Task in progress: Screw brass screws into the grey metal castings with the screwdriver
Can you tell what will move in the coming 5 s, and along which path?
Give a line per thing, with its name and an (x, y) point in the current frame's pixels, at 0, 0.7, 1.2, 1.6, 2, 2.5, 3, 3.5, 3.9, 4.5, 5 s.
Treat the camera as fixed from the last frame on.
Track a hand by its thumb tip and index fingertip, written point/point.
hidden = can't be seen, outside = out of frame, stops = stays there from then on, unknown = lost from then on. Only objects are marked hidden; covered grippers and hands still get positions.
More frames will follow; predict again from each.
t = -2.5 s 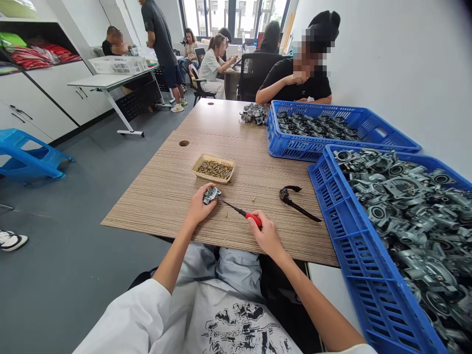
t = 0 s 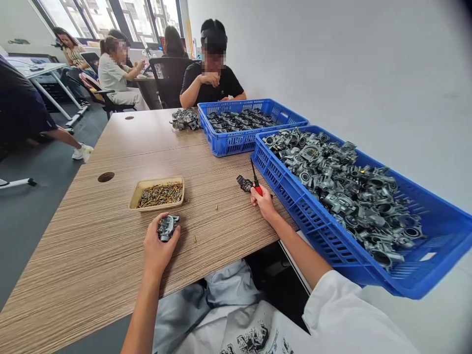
red-handled screwdriver: (256, 180) (250, 181) (219, 212) (214, 225) (213, 229) stops
right hand: (250, 187)/(252, 189) (245, 188)/(249, 193) (223, 223)/(225, 215) (223, 229)/(225, 224) (221, 233)/(223, 228) (221, 235)/(221, 230) (221, 232)/(220, 229) (221, 234)/(222, 227) (223, 231)/(228, 228) stops

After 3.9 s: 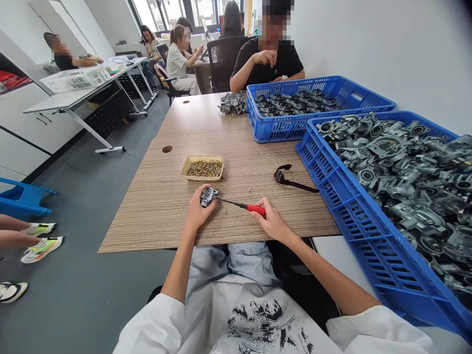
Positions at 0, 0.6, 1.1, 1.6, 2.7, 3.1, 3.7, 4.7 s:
red-handled screwdriver: (243, 206) (241, 205) (241, 205) (241, 205) (242, 205) (243, 204) (245, 203) (251, 190)
grey metal casting: (208, 197) (208, 196) (207, 197) (207, 196) (207, 196) (209, 196) (209, 196) (290, 232)
left hand: (215, 200)/(211, 187) (214, 200)/(210, 186) (214, 200)/(210, 186) (214, 199)/(210, 186) (215, 199)/(211, 186) (216, 200)/(212, 188) (217, 198)/(213, 188) (256, 217)/(266, 199)
right hand: (253, 212)/(257, 210) (251, 210)/(256, 212) (251, 211)/(256, 212) (251, 211)/(255, 212) (251, 210)/(256, 214) (254, 207)/(254, 210) (255, 207)/(256, 208) (269, 232)/(295, 217)

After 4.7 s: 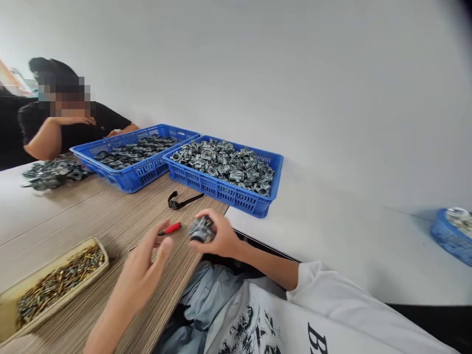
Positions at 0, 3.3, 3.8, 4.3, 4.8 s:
grey metal casting: hidden hidden hidden (230, 169) (125, 279)
right hand: (192, 245)/(197, 219) (233, 179)/(237, 172) (236, 176)/(236, 172) (222, 168)/(223, 165) (123, 284)/(121, 283)

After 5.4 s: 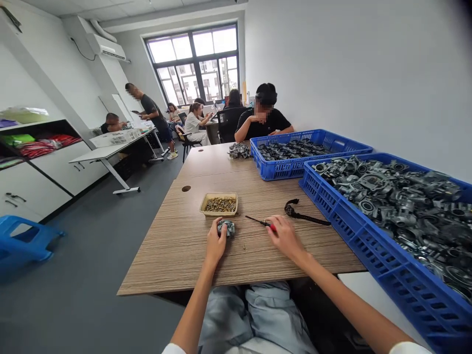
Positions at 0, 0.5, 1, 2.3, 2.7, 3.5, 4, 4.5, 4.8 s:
red-handled screwdriver: (263, 223) (266, 226) (268, 223) (256, 237) (257, 236) (255, 235) (255, 236) (259, 232) (257, 237)
left hand: (224, 226)/(223, 221) (233, 235)/(222, 223) (232, 236)/(223, 222) (240, 293)/(240, 284) (213, 291)/(209, 296) unknown
right hand: (264, 229)/(260, 224) (276, 231)/(274, 230) (278, 227)/(276, 228) (267, 235)/(270, 250) (267, 235)/(269, 250) (267, 235)/(269, 249) (267, 234)/(271, 251) (266, 237)/(265, 242) (266, 239)/(269, 246)

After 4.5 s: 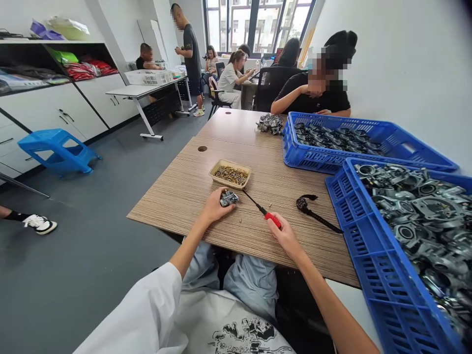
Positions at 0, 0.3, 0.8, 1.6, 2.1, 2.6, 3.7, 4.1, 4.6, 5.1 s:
red-handled screwdriver: (263, 210) (259, 214) (258, 214) (257, 216) stops
right hand: (268, 217)/(266, 220) (268, 219)/(268, 226) (267, 217)/(264, 228) (262, 222)/(259, 229) (261, 223)/(261, 231) (261, 223)/(261, 231) (265, 221)/(260, 227) (264, 221)/(261, 228) (263, 221)/(262, 232) (262, 222)/(263, 233)

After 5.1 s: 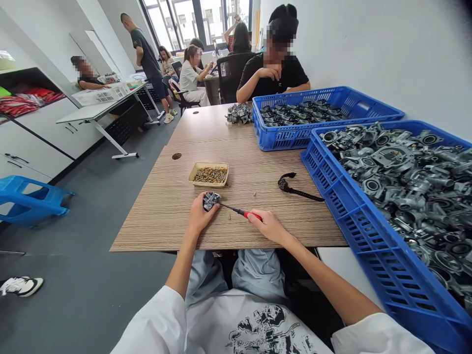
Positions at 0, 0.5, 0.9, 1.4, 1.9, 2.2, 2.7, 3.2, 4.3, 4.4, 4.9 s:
red-handled screwdriver: (241, 211) (242, 210) (242, 210) (242, 210) (242, 210) (242, 210) (242, 210) (241, 212) (243, 210) (243, 210) (247, 201)
left hand: (218, 204)/(211, 194) (218, 204)/(211, 194) (218, 204)/(211, 194) (218, 204)/(211, 194) (218, 204)/(211, 194) (218, 204)/(211, 194) (218, 204)/(211, 194) (217, 203)/(210, 192) (218, 204)/(212, 194) (219, 204)/(212, 194) (203, 190)/(202, 186)
right hand: (248, 214)/(253, 224) (250, 212)/(252, 223) (250, 212)/(252, 223) (251, 211)/(254, 222) (250, 212)/(254, 223) (250, 212)/(254, 222) (250, 212)/(253, 223) (248, 217)/(254, 224) (251, 211)/(255, 224) (251, 211)/(255, 224) (259, 202)/(260, 217)

